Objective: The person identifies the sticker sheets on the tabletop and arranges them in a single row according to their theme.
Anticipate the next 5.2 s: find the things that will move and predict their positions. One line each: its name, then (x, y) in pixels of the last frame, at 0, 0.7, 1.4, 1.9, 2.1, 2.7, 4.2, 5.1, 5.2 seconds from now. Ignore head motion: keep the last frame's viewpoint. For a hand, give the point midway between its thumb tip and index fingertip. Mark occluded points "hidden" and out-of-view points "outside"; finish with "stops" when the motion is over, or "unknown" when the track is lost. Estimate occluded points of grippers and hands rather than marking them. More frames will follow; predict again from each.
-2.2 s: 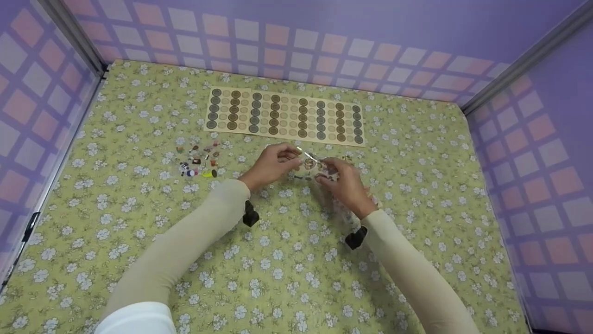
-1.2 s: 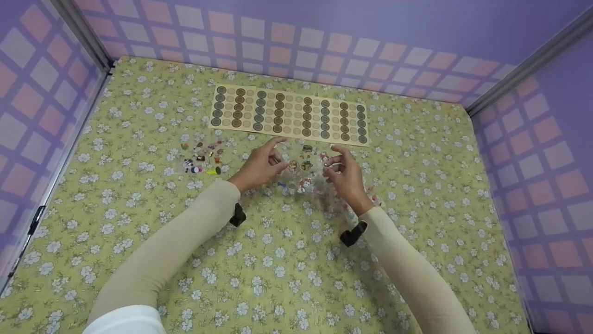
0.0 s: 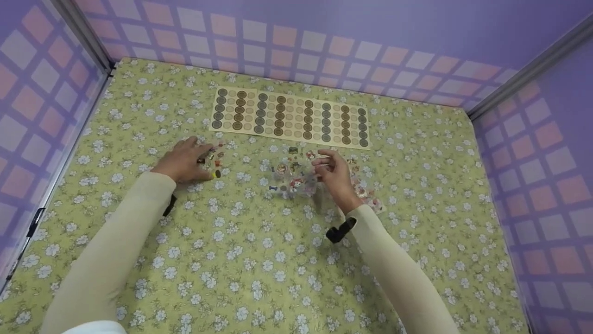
clear sticker sheet with cartoon figures and blue bow: (294, 172) (265, 169) (251, 166) stops
right hand: (314, 154) (284, 153) (271, 151) (267, 151) (268, 151) (268, 154) (331, 167) (334, 170) (333, 171)

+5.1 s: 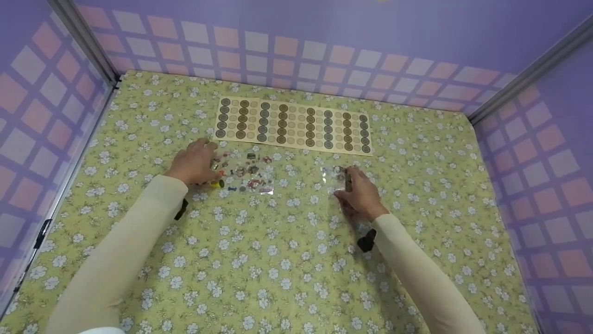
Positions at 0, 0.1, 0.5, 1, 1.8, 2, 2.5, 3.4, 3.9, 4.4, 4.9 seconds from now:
clear sticker sheet with small brown stickers: (346, 179) (346, 178) (346, 178) (346, 175) (320, 172) (313, 173) (305, 170) (305, 171) (302, 171) (297, 174) (291, 173)
left hand: (216, 156) (218, 156) (230, 158) (251, 157) (290, 164) (294, 164) (290, 161) (289, 160) (276, 157) (259, 170) (256, 175)
right hand: (337, 176) (337, 177) (340, 172) (337, 170) (314, 167) (309, 167) (313, 162) (323, 165) (323, 163) (318, 165) (314, 166)

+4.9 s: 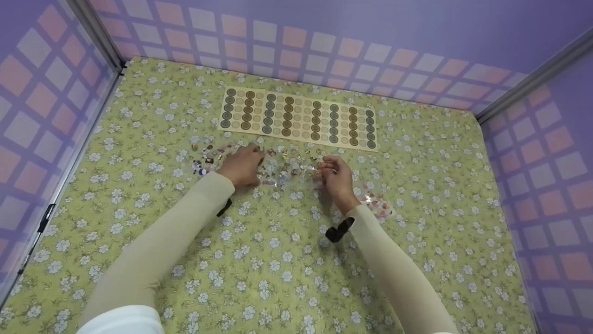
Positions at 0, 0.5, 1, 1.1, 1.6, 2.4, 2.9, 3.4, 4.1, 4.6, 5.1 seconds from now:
clear sticker sheet with pink and red stickers: (372, 202) (372, 202) (372, 202) (372, 202) (372, 202) (372, 202) (365, 203) (361, 203) (355, 205) (345, 204) (335, 199)
left hand: (260, 167) (260, 168) (261, 167) (261, 166) (259, 168) (260, 166) (276, 161) (295, 167) (309, 178) (318, 181) (317, 181)
right hand: (319, 160) (314, 161) (315, 160) (314, 159) (316, 161) (346, 173) (346, 190) (346, 187) (348, 186) (345, 176) (339, 170)

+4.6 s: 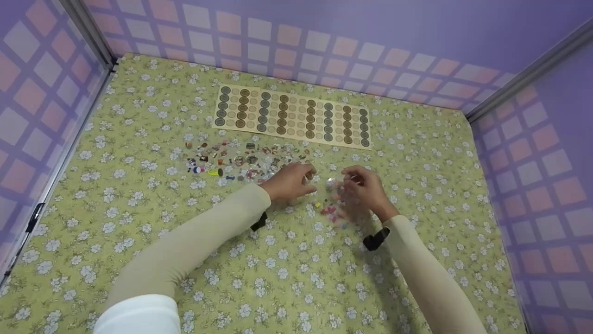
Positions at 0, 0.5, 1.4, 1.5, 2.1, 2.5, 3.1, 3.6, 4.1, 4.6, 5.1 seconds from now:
clear sticker sheet with pink and red stickers: (341, 200) (331, 195) (321, 187) (323, 185) (329, 172) stops
left hand: (313, 179) (312, 178) (306, 156) (304, 152) (305, 156) (307, 158) (292, 154) (255, 156) (246, 159) (248, 158) (264, 166)
right hand: (340, 173) (334, 167) (336, 175) (338, 173) (347, 165) (349, 162) (347, 164) (350, 166) (352, 166) (343, 170) (302, 178)

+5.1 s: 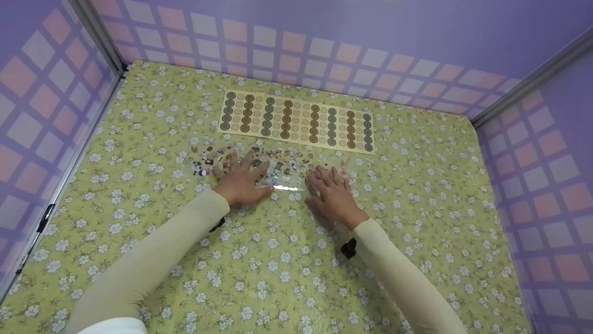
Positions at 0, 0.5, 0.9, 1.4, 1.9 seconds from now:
clear sticker sheet with cartoon figures and blue bow: (254, 168) (256, 169) (264, 169) (272, 169) (270, 167)
clear sticker sheet with pink and red stickers: (332, 175) (333, 176) (338, 177) (345, 177) (352, 178)
left hand: (267, 170) (272, 175) (279, 176) (287, 175) (276, 163)

